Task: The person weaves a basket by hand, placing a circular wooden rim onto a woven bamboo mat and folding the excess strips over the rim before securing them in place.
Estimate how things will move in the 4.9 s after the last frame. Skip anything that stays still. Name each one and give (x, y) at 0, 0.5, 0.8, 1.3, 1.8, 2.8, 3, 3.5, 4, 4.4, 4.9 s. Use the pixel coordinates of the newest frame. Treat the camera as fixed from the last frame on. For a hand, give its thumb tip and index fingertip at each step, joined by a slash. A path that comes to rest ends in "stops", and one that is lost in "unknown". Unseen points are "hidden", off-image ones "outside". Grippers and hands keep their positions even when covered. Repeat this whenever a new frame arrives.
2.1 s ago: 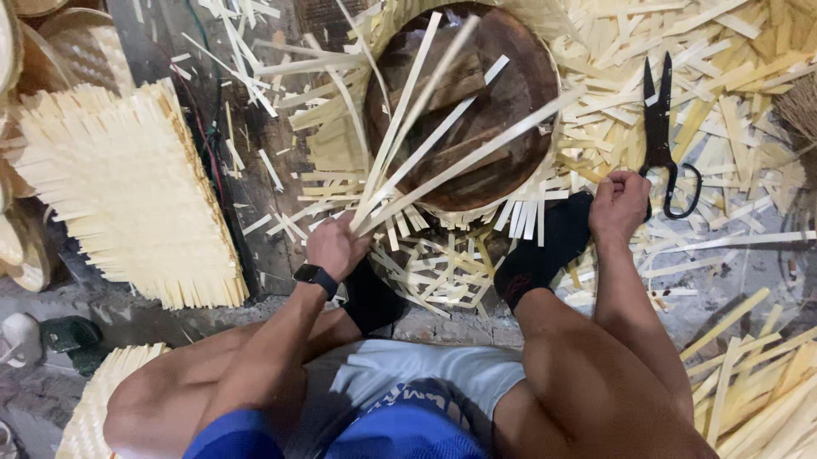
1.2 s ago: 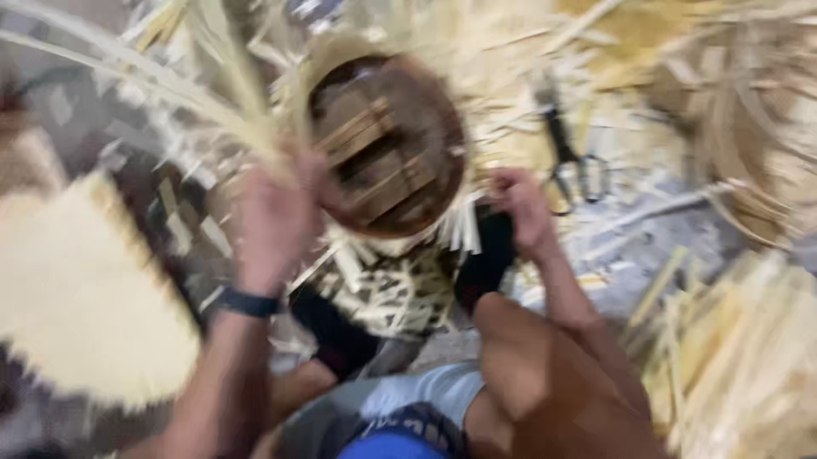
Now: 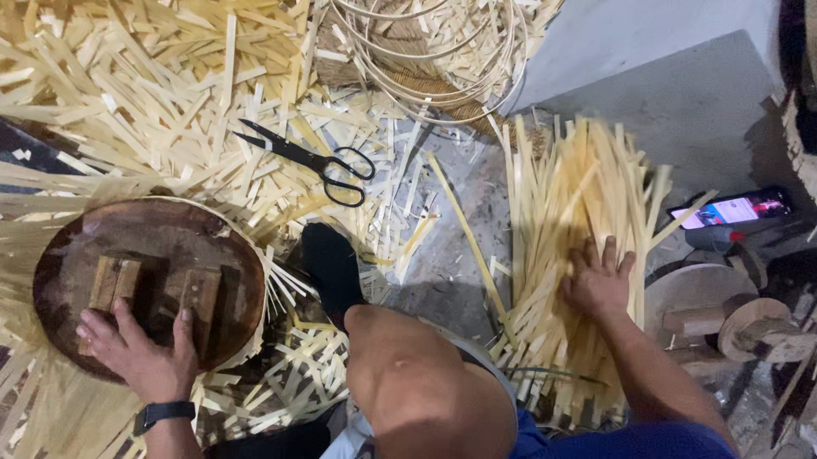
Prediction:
round wooden mold with bamboo basket: (149, 288) (130, 316) (137, 309) (147, 308) (142, 315) (154, 334) (145, 333) (152, 332) (159, 339) (163, 335) (173, 329)
black scissors: (310, 161) (310, 161) (307, 170) (316, 200) (242, 193) (246, 202) (223, 213) (215, 209) (222, 204) (220, 215) (217, 216)
large bundle of bamboo strips: (581, 261) (354, 261) stops
left hand: (189, 317)/(123, 304) (168, 330)/(81, 328) (183, 326)/(146, 319) (206, 347)/(176, 301) (224, 309)/(186, 302) (191, 306)/(134, 325) (189, 284)/(102, 337) (215, 299)/(112, 323) (231, 322)/(128, 316) (235, 341)/(146, 311) (209, 340)/(177, 300)
right hand: (561, 278)/(565, 246) (450, 237)/(464, 237) (339, 212)/(339, 178) (325, 225)/(343, 206) (255, 205)/(274, 196) (251, 219)/(277, 195) (244, 223)/(252, 195) (227, 213)/(249, 194) (263, 203)/(275, 189) (242, 215)/(248, 196) (245, 216)/(249, 194)

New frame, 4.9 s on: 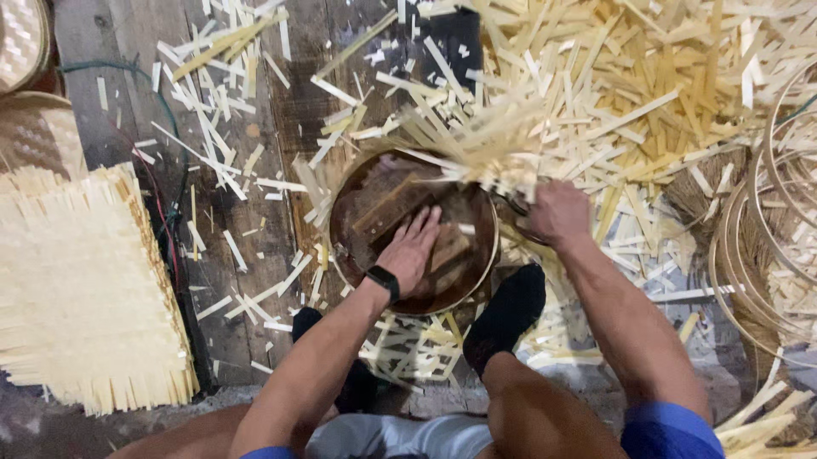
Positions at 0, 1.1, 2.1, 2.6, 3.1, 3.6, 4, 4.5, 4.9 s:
black scissors: (508, 195) (526, 201) (504, 196) (513, 170) (547, 167) (594, 184) stops
left hand: (419, 261)/(440, 220) (411, 273)/(408, 223) (457, 272)/(401, 200) (442, 292)/(416, 209) (431, 300)/(424, 216) (458, 170)/(450, 158) (462, 175)/(444, 173) (353, 167)/(348, 171) (348, 178)/(342, 183)
right hand: (528, 217)/(548, 208) (543, 218)/(559, 208) (521, 216)/(549, 217) (536, 204)/(558, 205) (552, 207)/(571, 202) (486, 249)/(489, 251) (481, 248)/(481, 253) (481, 246)/(485, 250) (482, 243)/(485, 246)

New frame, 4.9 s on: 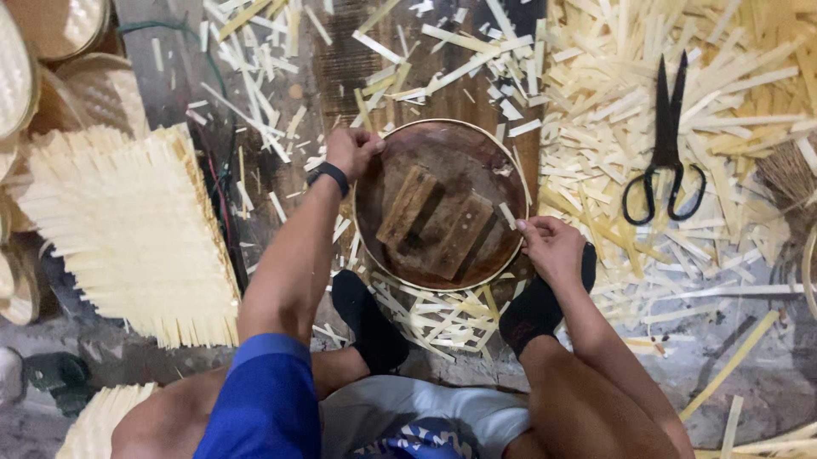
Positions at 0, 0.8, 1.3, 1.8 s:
round wooden mold with bamboo basket: (440, 204) (452, 179) (458, 188) (458, 186)
left hand: (381, 144)/(375, 149) (402, 249)/(408, 258) (364, 192)/(361, 199) (362, 180)/(373, 186)
right hand: (521, 223)/(525, 226) (534, 229)/(537, 225) (534, 234)/(547, 223) (403, 203)/(438, 173)

